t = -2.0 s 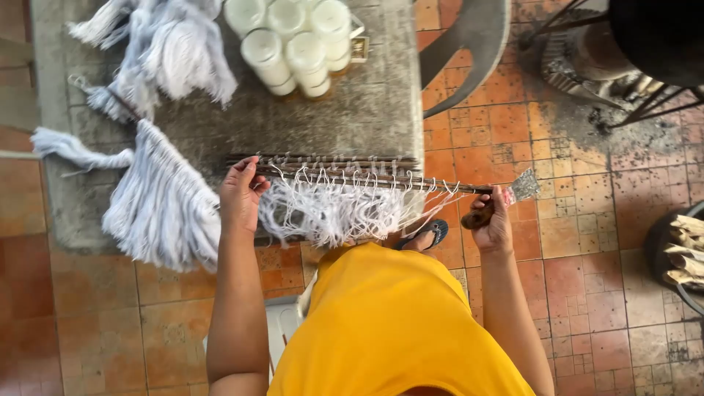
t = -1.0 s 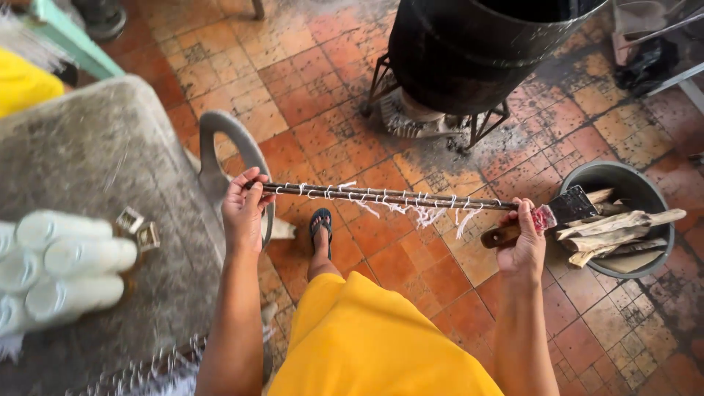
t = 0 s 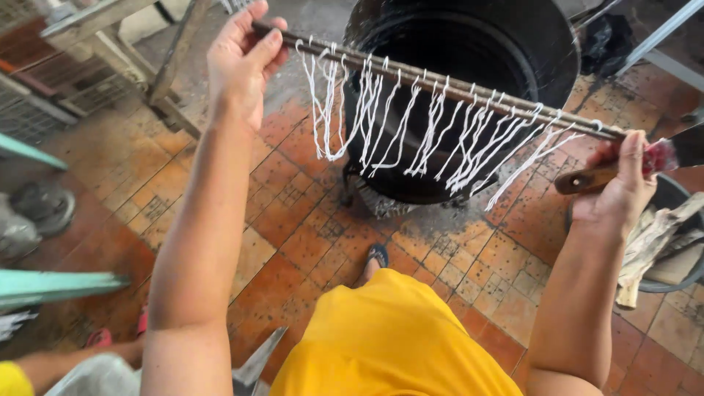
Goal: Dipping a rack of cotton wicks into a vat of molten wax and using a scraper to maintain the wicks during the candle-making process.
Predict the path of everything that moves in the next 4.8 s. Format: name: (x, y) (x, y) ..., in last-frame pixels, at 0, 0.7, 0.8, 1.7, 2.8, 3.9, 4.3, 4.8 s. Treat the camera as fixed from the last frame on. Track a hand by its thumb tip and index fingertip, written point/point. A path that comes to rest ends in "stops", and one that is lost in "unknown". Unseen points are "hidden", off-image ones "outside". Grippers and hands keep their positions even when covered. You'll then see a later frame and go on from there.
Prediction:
wooden rod with white cotton wicks: (440, 79) (436, 58) (423, 78) (393, 88) (391, 102) (394, 106) (402, 82) outside
wooden rod with white cotton wicks: (440, 87) (432, 85) (419, 105) (390, 115) stops
metal scraper with red and wooden handle: (651, 160) (539, 139) (519, 153) (485, 166) (378, 116) (377, 124) (378, 120) (386, 95)
left hand: (278, 39)/(265, 9) outside (350, 21)/(352, 14) (327, 29)/(328, 27) (372, 82)/(371, 79) (377, 90)/(379, 88) (384, 73)/(385, 73) outside
right hand: (637, 133)/(630, 143) (530, 124)/(530, 132) (508, 141)/(508, 146) (477, 154)/(475, 160) (376, 118)/(378, 110) (378, 127)/(380, 120) (378, 125)/(379, 112) (390, 97)/(384, 81)

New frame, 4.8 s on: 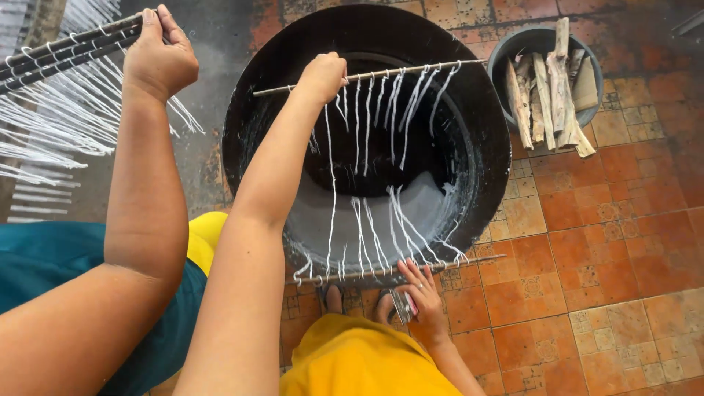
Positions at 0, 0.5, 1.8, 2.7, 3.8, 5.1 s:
wooden rod with white cotton wicks: (371, 75) (370, 89) (372, 152) (370, 151) (367, 132) (377, 142)
metal scraper with red and wooden handle: (409, 305) (408, 265) (417, 198) (418, 198) (450, 201) (481, 136)
left hand: (345, 82)/(342, 82) (350, 92)/(347, 88) (353, 154)/(351, 151) (353, 154)/(351, 152) (350, 137)/(348, 134) (355, 147)/(352, 143)
right hand: (410, 298)/(394, 294) (401, 264)/(395, 248) (415, 209)/(421, 197) (415, 208)/(421, 196) (434, 205)/(444, 203) (465, 153)/(476, 134)

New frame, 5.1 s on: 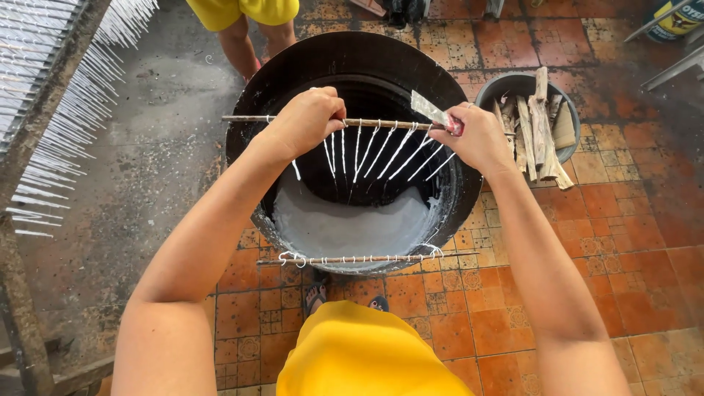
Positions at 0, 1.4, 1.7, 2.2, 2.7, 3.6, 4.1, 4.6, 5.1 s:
wooden rod with white cotton wicks: (361, 122) (361, 150) (367, 156) (379, 157) (387, 156) (396, 160) (406, 160) (405, 165) (409, 166)
metal scraper with red and wooden handle: (449, 123) (455, 150) (453, 154) (461, 154) (454, 148) (440, 155) (516, 178) (498, 193) (482, 197)
left hand: (342, 125)/(340, 121) (299, 147)/(301, 144) (315, 153)/(314, 152) (278, 154)/(284, 153) (281, 149)/(283, 149) (280, 150)/(282, 149) (275, 159)/(276, 156) (269, 168)/(273, 167) (274, 171)/(278, 171)
right hand: (435, 137)/(445, 123) (447, 165)/(447, 154) (444, 171)/(444, 161) (450, 170)/(452, 158) (440, 161)/(443, 152) (436, 165)/(435, 157) (492, 175)/(493, 171) (479, 193)/(481, 168) (463, 196)/(462, 176)

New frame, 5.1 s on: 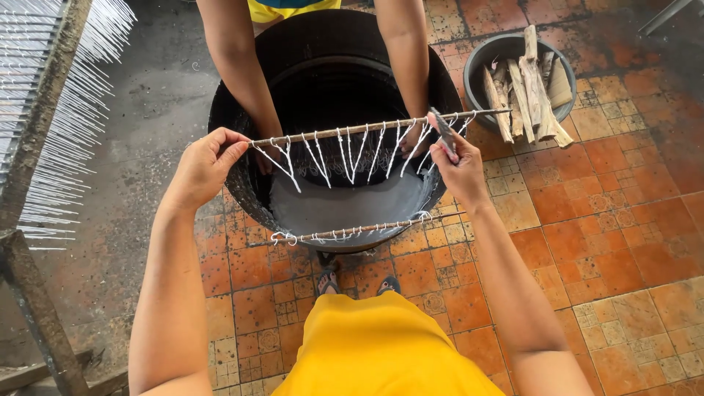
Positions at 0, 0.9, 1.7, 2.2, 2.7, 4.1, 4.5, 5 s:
wooden rod with white cotton wicks: (374, 126) (383, 123) (385, 90) (379, 100) (380, 96) (386, 97) stops
metal scraper with red and wooden handle: (449, 146) (440, 161) (417, 193) (430, 140) (402, 178) (433, 196) (455, 159) (442, 177)
left hand: (242, 147)/(247, 147) (245, 149)/(249, 149) (217, 127)/(220, 131) (220, 141)/(226, 147) (212, 138)/(218, 141) (217, 148)/(224, 151) (223, 148)/(228, 150) (217, 152)/(223, 154)
right hand: (431, 148)/(426, 128) (432, 161)/(443, 161) (419, 195)/(425, 195) (423, 151)/(428, 146) (402, 184)/(407, 184) (432, 208)/(436, 202) (450, 163)/(448, 162) (440, 181)/(447, 185)

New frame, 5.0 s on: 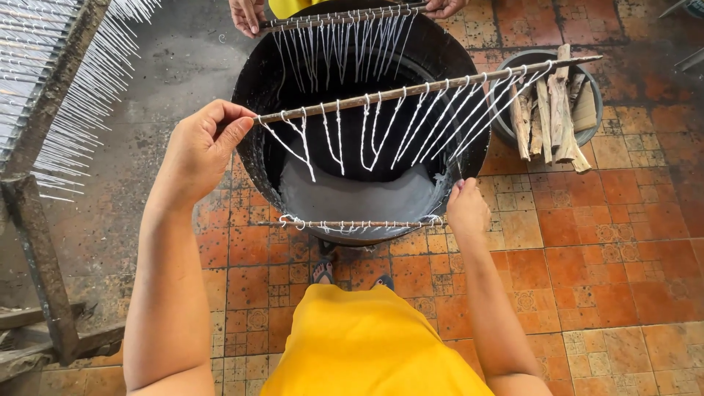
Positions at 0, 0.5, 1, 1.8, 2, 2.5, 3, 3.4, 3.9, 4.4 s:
wooden rod with white cotton wicks: (427, 88) (417, 87) (411, 84) (411, 91) (415, 97) (419, 92) (424, 70) (422, 63) (425, 61) (435, 59)
metal scraper with red and wooden handle: (460, 183) (415, 166) (381, 185) (392, 130) (395, 138) (380, 166) (389, 200) (357, 159) (376, 199) (353, 145)
left hand: (247, 122)/(253, 126) (244, 127)/(249, 130) (231, 129)/(240, 133) (244, 129)/(252, 132) (250, 132)/(257, 135) (254, 127)/(261, 130) (249, 114)/(256, 117) (249, 112)/(255, 113) (261, 107)/(266, 109) (275, 110)/(280, 112)
right hand: (457, 186)/(463, 191) (412, 175)/(410, 180) (380, 187)/(388, 196) (372, 131)/(377, 107) (372, 138)/(379, 110) (374, 171)/(382, 167) (387, 205)/(400, 209) (353, 163)/(364, 169) (377, 206)/(391, 210) (348, 147)/(351, 151)

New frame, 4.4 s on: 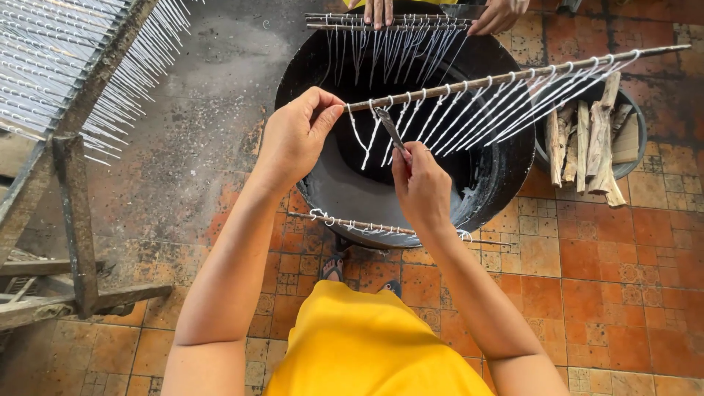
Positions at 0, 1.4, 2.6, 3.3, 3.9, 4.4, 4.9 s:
wooden rod with white cotton wicks: (510, 77) (540, 81) (447, 63) outside outside outside outside
metal scraper with red and wooden handle: (403, 151) (380, 193) (530, 140) (281, 204) outside outside outside
left hand: (338, 107)/(341, 109) (354, 109)/(356, 111) (252, 138)/(259, 139) outside outside outside outside
right hand: (398, 152)/(400, 156) (378, 197)/(389, 206) (513, 132)/(507, 149) (275, 208)/(295, 217) outside outside outside

